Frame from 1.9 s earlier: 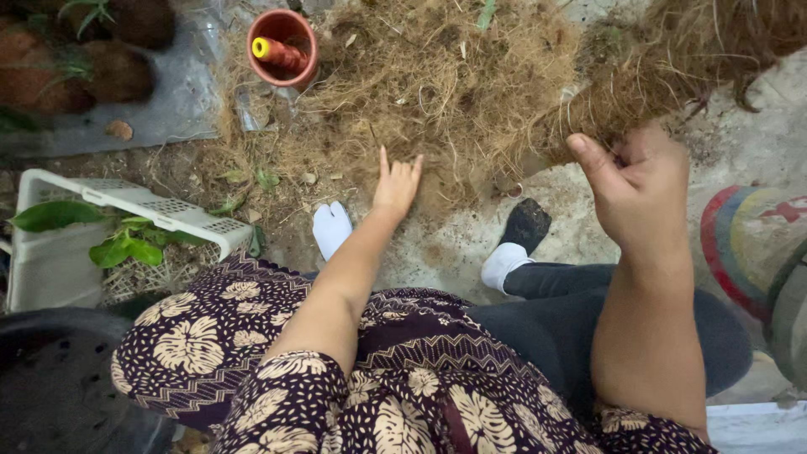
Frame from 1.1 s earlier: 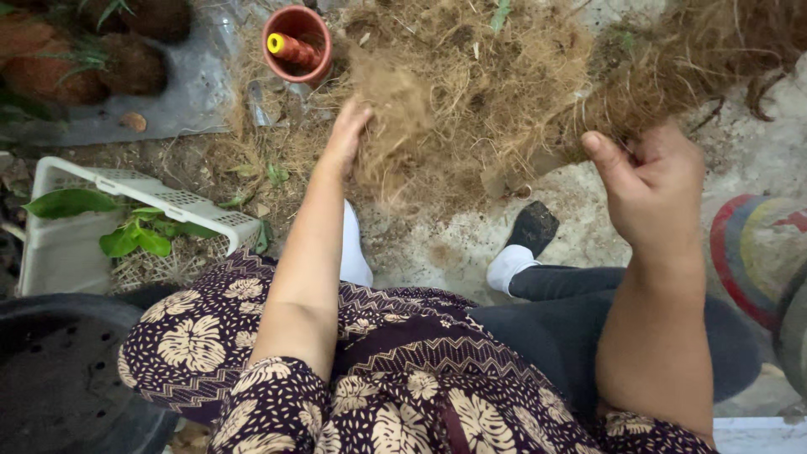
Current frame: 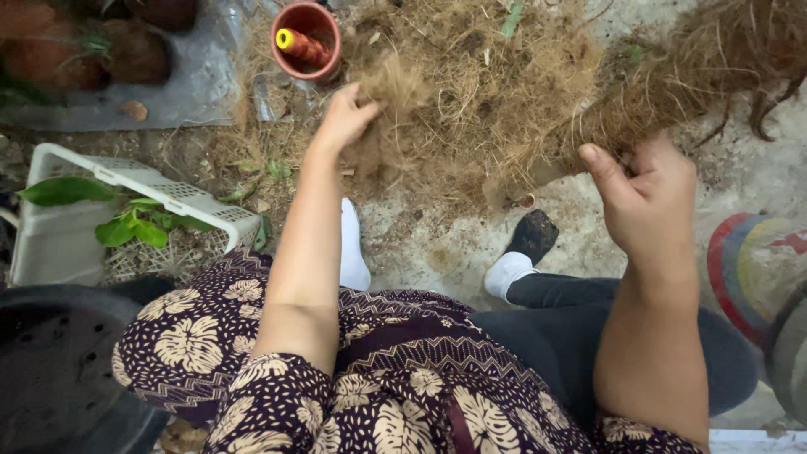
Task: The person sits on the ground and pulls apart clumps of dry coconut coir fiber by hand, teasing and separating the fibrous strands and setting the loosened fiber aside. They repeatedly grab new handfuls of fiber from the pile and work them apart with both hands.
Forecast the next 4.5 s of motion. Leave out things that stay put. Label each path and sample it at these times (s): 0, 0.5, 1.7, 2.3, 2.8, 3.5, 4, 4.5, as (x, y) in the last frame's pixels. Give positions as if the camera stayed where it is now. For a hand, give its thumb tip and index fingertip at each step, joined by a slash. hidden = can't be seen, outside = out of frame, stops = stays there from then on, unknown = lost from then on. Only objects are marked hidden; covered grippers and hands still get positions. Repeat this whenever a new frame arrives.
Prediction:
coir-wrapped pole: (668, 86) (650, 56) (678, 101) (671, 100) (672, 103) (703, 123) (703, 126) (745, 152)
clump of loose coconut fiber: (391, 101) (351, 44) (387, 125) (414, 134) (390, 146) (432, 104) (440, 96) (445, 99)
left hand: (385, 103)/(385, 78) (324, 51)/(314, 37) (409, 155)/(383, 135) (393, 121)/(388, 104) (322, 142)/(310, 139) (440, 123)/(437, 77) (407, 122)/(413, 90) (436, 134)/(435, 92)
right hand: (587, 150)/(609, 151) (564, 127)/(600, 145) (596, 162)/(609, 146) (588, 159)/(610, 168) (588, 158)/(606, 155) (611, 175)/(627, 159) (624, 178)/(642, 178) (700, 177)/(716, 168)

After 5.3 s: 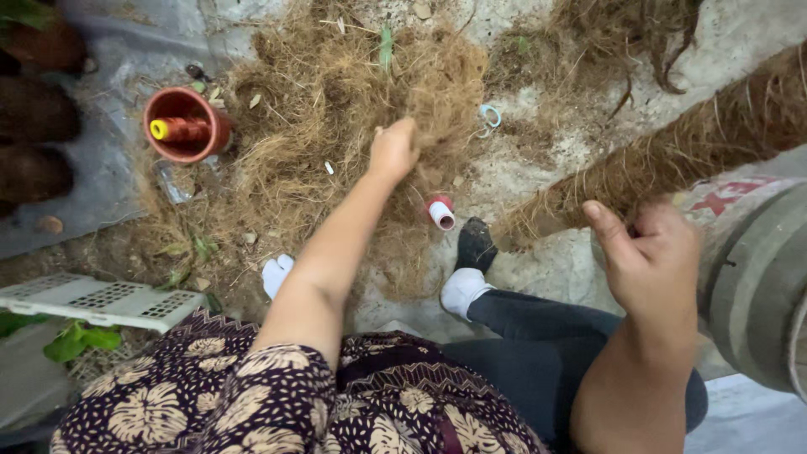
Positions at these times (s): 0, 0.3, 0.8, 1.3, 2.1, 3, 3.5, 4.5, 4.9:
coir-wrapped pole: (668, 158) (664, 160) (681, 169) (647, 141) (551, 84) (567, 89) (550, 94) (548, 106) (545, 105)
clump of loose coconut fiber: (422, 107) (407, 99) (428, 89) (390, 116) (307, 133) (309, 145) (321, 159) (294, 159) (313, 160)
left hand: (418, 147)/(415, 130) (419, 123)/(404, 80) (436, 133)/(441, 81) (357, 144)/(346, 94) (275, 137)/(243, 109) (346, 155)/(314, 117) (303, 129)/(291, 111) (279, 169)/(239, 149) (308, 170)/(309, 143)
right hand: (591, 207)/(635, 246) (588, 211)/(625, 246) (586, 219)/(624, 256) (569, 202)/(599, 214) (497, 156)/(520, 141) (503, 170)/(533, 173) (496, 168)/(524, 163) (506, 166)/(523, 149) (503, 166)/(523, 153)

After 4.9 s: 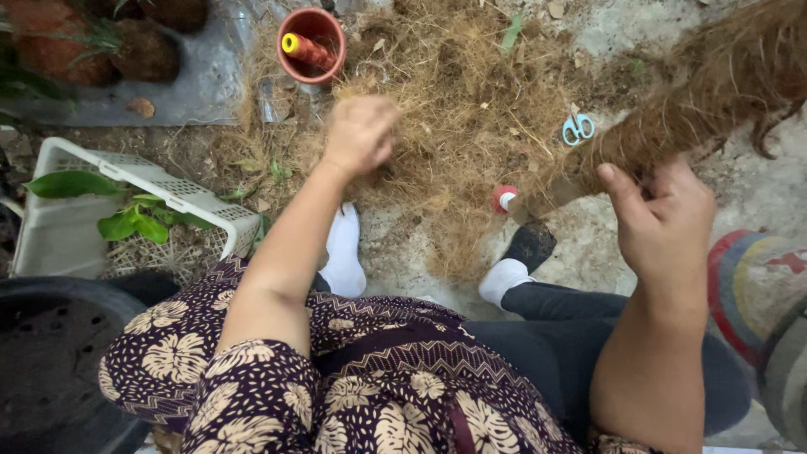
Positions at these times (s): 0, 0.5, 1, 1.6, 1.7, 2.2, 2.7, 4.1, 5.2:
coir-wrapped pole: (668, 120) (673, 106) (678, 101) (672, 113) (670, 116) (660, 120) (637, 98) (665, 119) (636, 82)
clump of loose coconut fiber: (391, 126) (432, 115) (397, 85) (458, 178) (466, 187) (401, 174) (365, 127) (383, 142) (329, 104)
left hand: (384, 133)/(395, 107) (389, 107)/(387, 87) (359, 48)/(371, 53) (447, 160)/(441, 157) (459, 176)/(447, 167) (367, 186)/(363, 126) (357, 103)/(352, 80) (384, 137)/(379, 121) (310, 67)/(303, 40)
right hand: (605, 169)/(626, 162) (596, 161)/(621, 156) (594, 162)/(623, 158) (601, 166)/(621, 157) (608, 175)/(624, 154) (602, 168)/(621, 164) (582, 153)/(607, 141) (603, 176)/(621, 164) (568, 154)/(602, 162)

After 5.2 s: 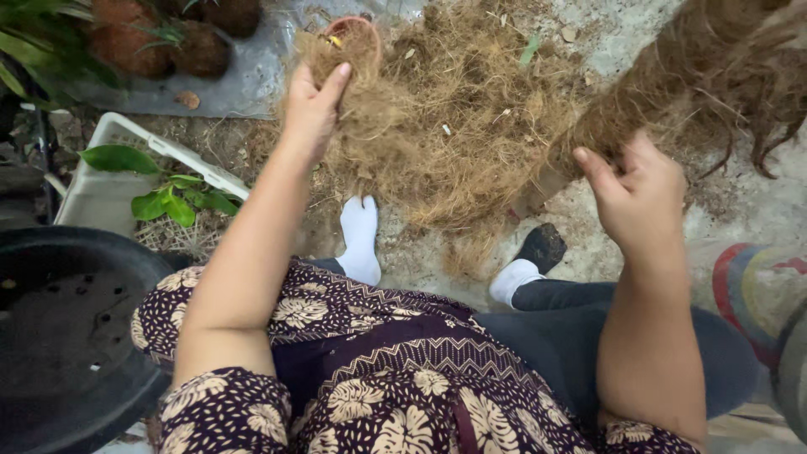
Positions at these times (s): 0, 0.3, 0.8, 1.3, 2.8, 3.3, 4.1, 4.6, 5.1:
coir-wrapped pole: (643, 88) (637, 88) (630, 113) (622, 106) (598, 72) (628, 80) (622, 96) (638, 101) (639, 112)
clump of loose coconut fiber: (359, 107) (394, 119) (410, 164) (401, 177) (217, 39) (414, 138) (501, 225) (470, 228) (462, 233)
left hand: (346, 72)/(342, 50) (379, 112)/(377, 75) (401, 179)/(402, 178) (382, 181)/(378, 163) (178, 6)/outside (417, 160)/(418, 151) (492, 215)/(512, 218) (442, 234)/(437, 232) (435, 237)/(437, 233)
right hand: (581, 153)/(613, 163) (574, 159)/(605, 160) (577, 177)/(609, 185) (573, 167)/(602, 165) (552, 147)/(574, 123) (572, 158)/(610, 167) (577, 154)/(611, 166) (600, 148)/(616, 131) (600, 158)/(622, 156)

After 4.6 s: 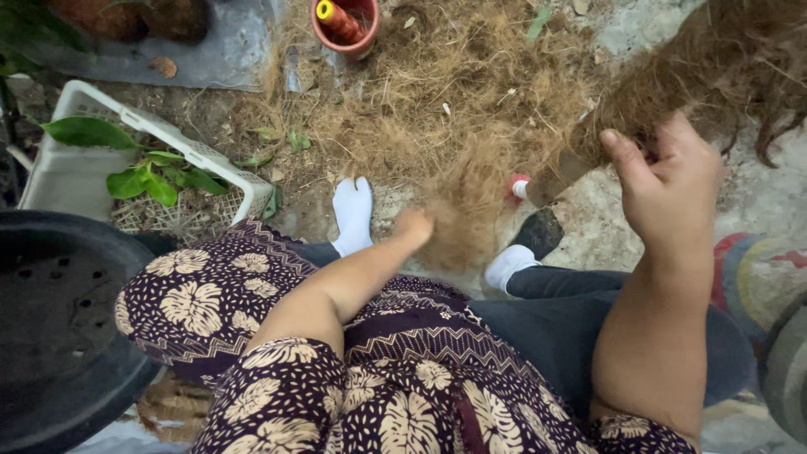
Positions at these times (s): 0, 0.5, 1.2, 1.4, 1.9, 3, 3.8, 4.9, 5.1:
coir-wrapped pole: (656, 86) (654, 98) (659, 103) (663, 102) (658, 94) (667, 97) (657, 82) (577, 60) (582, 48)
clump of loose coconut fiber: (464, 208) (456, 214) (398, 150) (406, 157) (459, 143) (403, 117) (396, 127) (445, 87) (432, 72)
left hand: (436, 215)/(431, 212) (428, 217)/(431, 213) (412, 162)/(409, 160) (407, 171)/(408, 170) (450, 141)/(449, 129) (400, 138)/(386, 102) (388, 122)/(394, 99) (396, 94)/(397, 66) (378, 79)/(385, 57)
right hand: (611, 136)/(628, 117) (609, 146)/(631, 143) (611, 152)/(633, 155) (609, 150)/(633, 159) (608, 142)/(629, 139) (609, 154)/(629, 152) (596, 139)/(621, 137) (481, 177)/(518, 164) (490, 175)/(531, 177)

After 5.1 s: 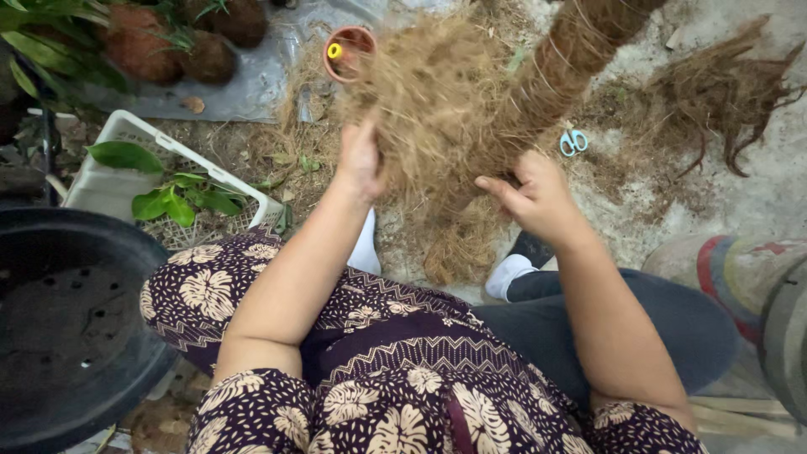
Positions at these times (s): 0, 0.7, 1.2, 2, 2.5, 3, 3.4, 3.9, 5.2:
coir-wrapped pole: (552, 73) (536, 75) (540, 79) (526, 77) (547, 80) (545, 78) (546, 83) (548, 81) (536, 84)
clump of loose coconut fiber: (426, 101) (433, 120) (285, 68) (459, 114) (440, 134) (436, 154) (437, 135) (419, 126) (459, 139)
left hand: (380, 106)/(386, 91) (400, 130)/(399, 114) (273, 78)/(279, 75) (433, 169)/(447, 144) (408, 146)/(404, 120) (426, 172)/(433, 148) (398, 132)/(400, 118) (387, 128)/(397, 121) (434, 166)/(425, 162)
right hand: (482, 186)/(520, 188) (460, 193)/(487, 184) (507, 174)/(529, 164) (475, 187)/(495, 178) (487, 180)/(515, 188) (484, 184)/(492, 179) (489, 175)/(500, 168) (492, 173)/(526, 189) (480, 171)/(494, 166)

